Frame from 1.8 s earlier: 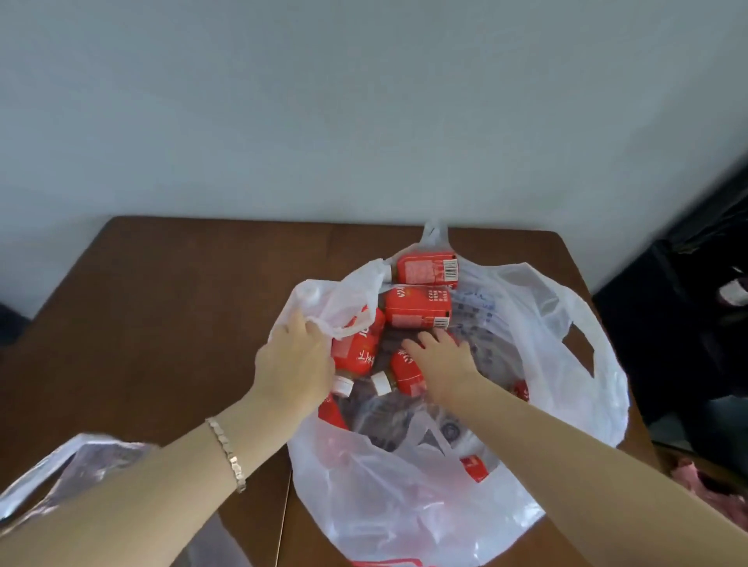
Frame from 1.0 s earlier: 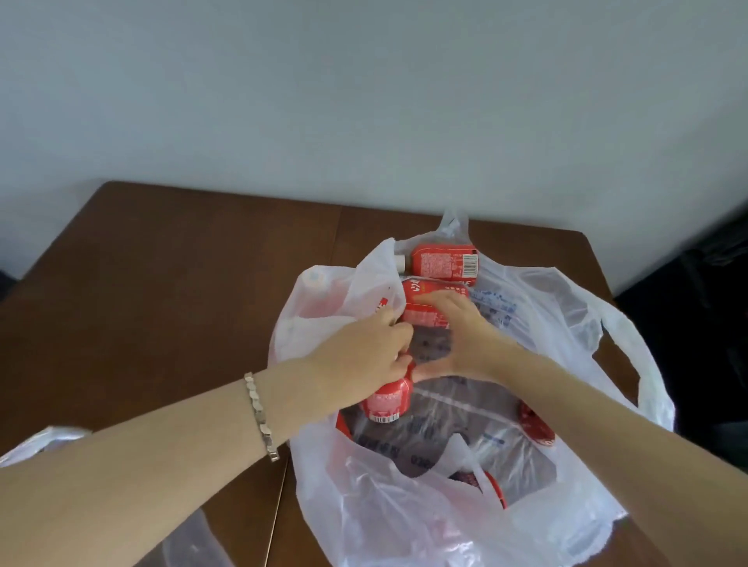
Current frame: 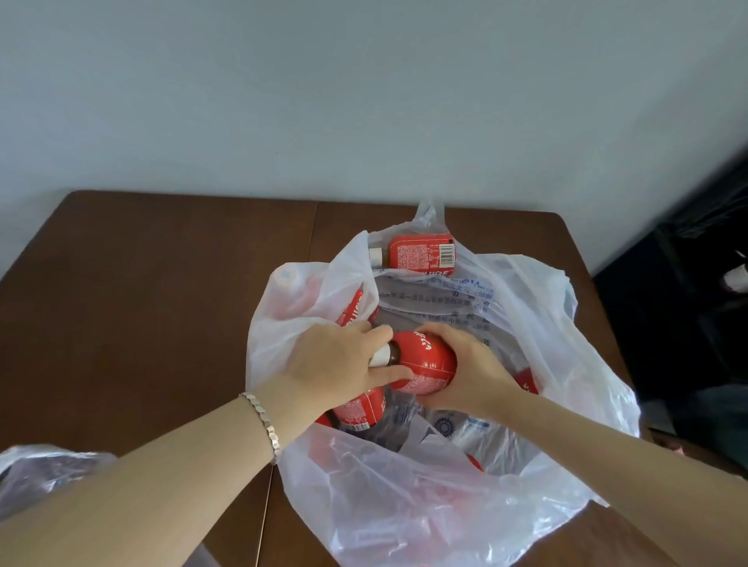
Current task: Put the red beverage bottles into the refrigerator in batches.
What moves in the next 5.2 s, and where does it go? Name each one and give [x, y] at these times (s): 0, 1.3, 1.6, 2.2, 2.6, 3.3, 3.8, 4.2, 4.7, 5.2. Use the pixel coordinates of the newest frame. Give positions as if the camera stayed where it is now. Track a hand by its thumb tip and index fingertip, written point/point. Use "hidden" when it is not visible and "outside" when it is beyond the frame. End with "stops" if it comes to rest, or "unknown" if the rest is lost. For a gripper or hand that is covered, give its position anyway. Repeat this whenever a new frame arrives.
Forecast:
red juice bottle: [359, 407] [363, 424] [382, 478] hidden hidden hidden hidden hidden hidden hidden
red juice bottle: [421, 361] [425, 367] [460, 377] hidden hidden hidden hidden hidden hidden hidden
red juice bottle: [418, 254] [481, 319] [556, 388] hidden hidden hidden hidden hidden hidden hidden
left hand: [419, 367]/[404, 319] [429, 367]/[393, 343] [474, 354]/[412, 319] unknown
right hand: [408, 403]/[408, 330] [446, 328]/[481, 274] [492, 415]/[539, 323] unknown

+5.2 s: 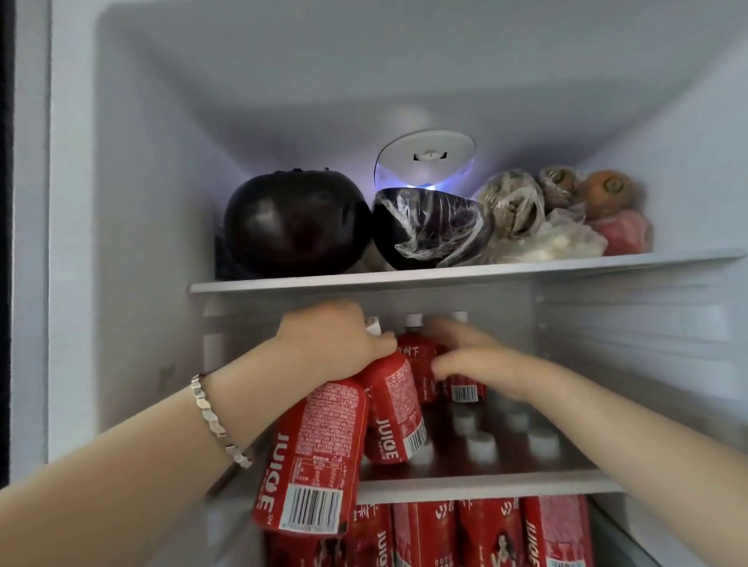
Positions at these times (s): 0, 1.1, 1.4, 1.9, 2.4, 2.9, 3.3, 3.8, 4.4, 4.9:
red juice bottle: [311, 450] [335, 411] [315, 376] [317, 375] [312, 363] [327, 378] hidden hidden hidden hidden
red juice bottle: [390, 403] [504, 363] [503, 357] [505, 353] [510, 352] [510, 352] hidden hidden hidden hidden
left hand: [400, 327]/[359, 335] [366, 320]/[336, 301] [347, 383]/[324, 330] [339, 389]/[325, 331] [324, 404]/[331, 342] [277, 504]/[273, 489] unknown
right hand: [418, 377]/[417, 326] [466, 352]/[513, 323] [456, 350]/[513, 322] [468, 391]/[500, 327] [426, 391]/[428, 389] [288, 475]/[287, 484] unknown

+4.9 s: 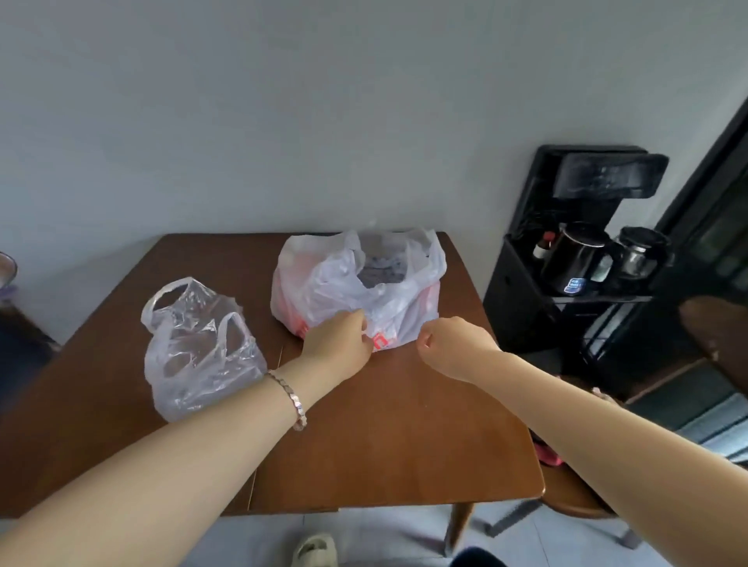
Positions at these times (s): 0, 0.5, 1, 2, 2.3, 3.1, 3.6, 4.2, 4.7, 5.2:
red juice bottle: hidden hidden hidden [297, 271] [325, 285] [297, 294] [296, 293] hidden hidden hidden
red juice bottle: hidden hidden hidden [323, 259] [323, 259] [390, 282] [359, 295] [374, 301] stops
white plastic shopping bag: [358, 286] [352, 285] [368, 297] [357, 315] [353, 301] stops
left hand: [364, 330]/[363, 327] [359, 269]/[364, 267] [289, 243]/[295, 244] [264, 269]/[262, 258] [309, 284]/[323, 262] [342, 289]/[343, 280] [360, 295]/[347, 274] [366, 287]/[375, 282] [380, 286]/[377, 276] [380, 283]/[377, 272]
right hand: [426, 336]/[424, 341] [378, 275]/[379, 269] [365, 286]/[364, 292] [297, 271]/[305, 268] [317, 285]/[326, 279] [388, 294]/[378, 285] [348, 307]/[354, 287] [393, 309]/[396, 300] [411, 268]/[422, 255] [393, 278]/[400, 276]

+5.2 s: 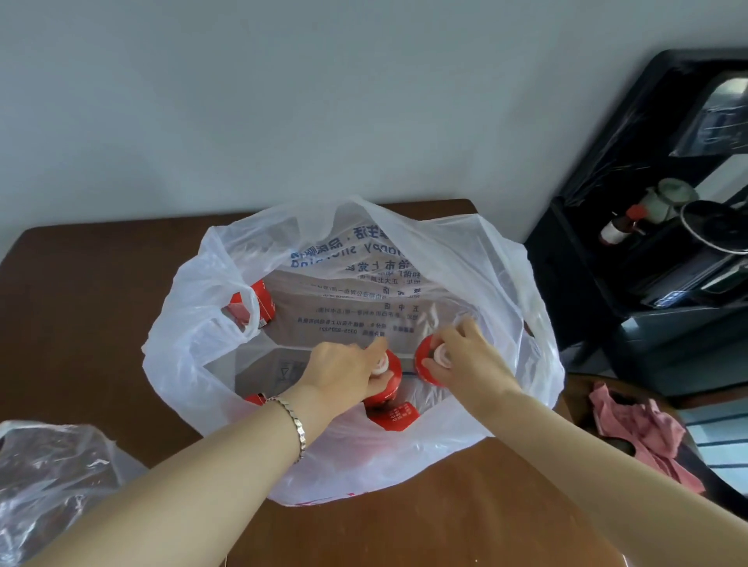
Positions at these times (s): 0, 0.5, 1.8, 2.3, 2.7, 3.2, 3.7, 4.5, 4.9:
red juice bottle: [382, 376] [377, 316] hidden hidden hidden hidden hidden hidden hidden
left hand: [398, 361]/[389, 330] [376, 318]/[349, 281] unknown

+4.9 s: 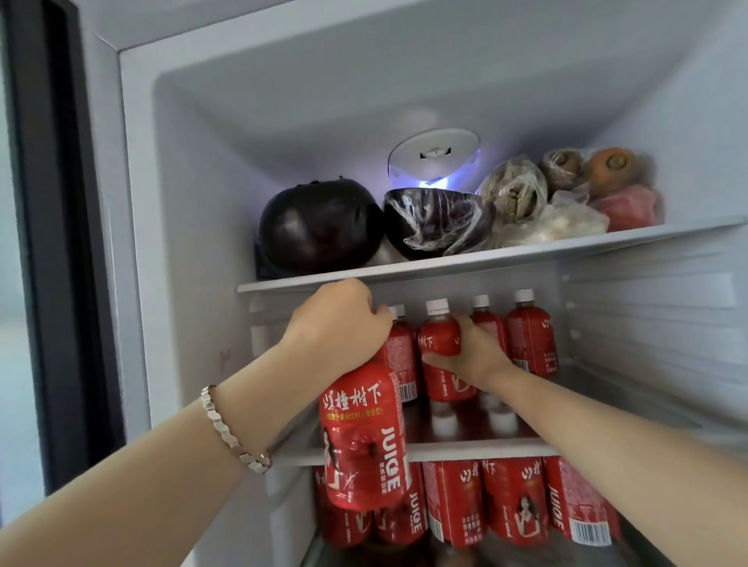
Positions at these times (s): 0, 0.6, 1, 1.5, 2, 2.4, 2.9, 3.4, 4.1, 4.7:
red juice bottle: [363, 430] [413, 400] [495, 359] [484, 345] [486, 345] [486, 345] hidden hidden hidden hidden
left hand: [386, 296]/[366, 325] [440, 270]/[407, 315] [431, 394]/[418, 320] [406, 395]/[426, 336] [393, 382]/[403, 380] [329, 483]/[313, 486] unknown
right hand: [421, 358]/[445, 319] [386, 410]/[393, 340] [456, 351]/[494, 313] [437, 364]/[512, 309] [472, 378]/[480, 364] [353, 495]/[381, 508] unknown

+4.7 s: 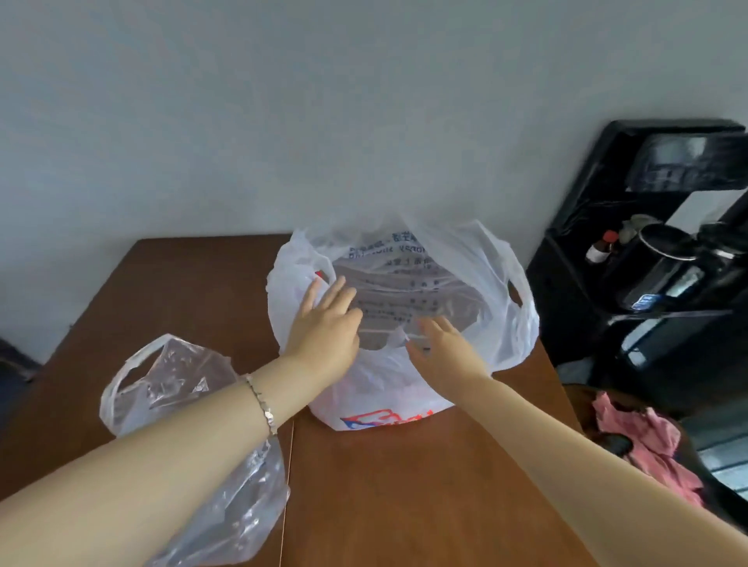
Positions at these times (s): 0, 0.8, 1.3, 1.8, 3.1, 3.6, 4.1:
red juice bottle: hidden [416, 393] [408, 380] [415, 389] [411, 371] [406, 372] [432, 335]
red juice bottle: hidden [320, 345] [320, 345] [336, 360] [364, 329] [363, 330] [388, 288]
red juice bottle: [320, 277] [320, 277] [320, 277] [320, 277] [314, 281] [326, 298] [349, 281]
left hand: [353, 326]/[355, 315] [333, 395]/[343, 379] [349, 370]/[364, 369] [339, 380]/[361, 351] [306, 283]/[308, 246] [325, 287]/[324, 273] [363, 243]/[349, 236]
right hand: [409, 339]/[412, 322] [393, 414]/[382, 389] [391, 358]/[397, 357] [412, 352]/[411, 355] [369, 323]/[382, 321] [367, 323]/[378, 321] [391, 277]/[405, 275]

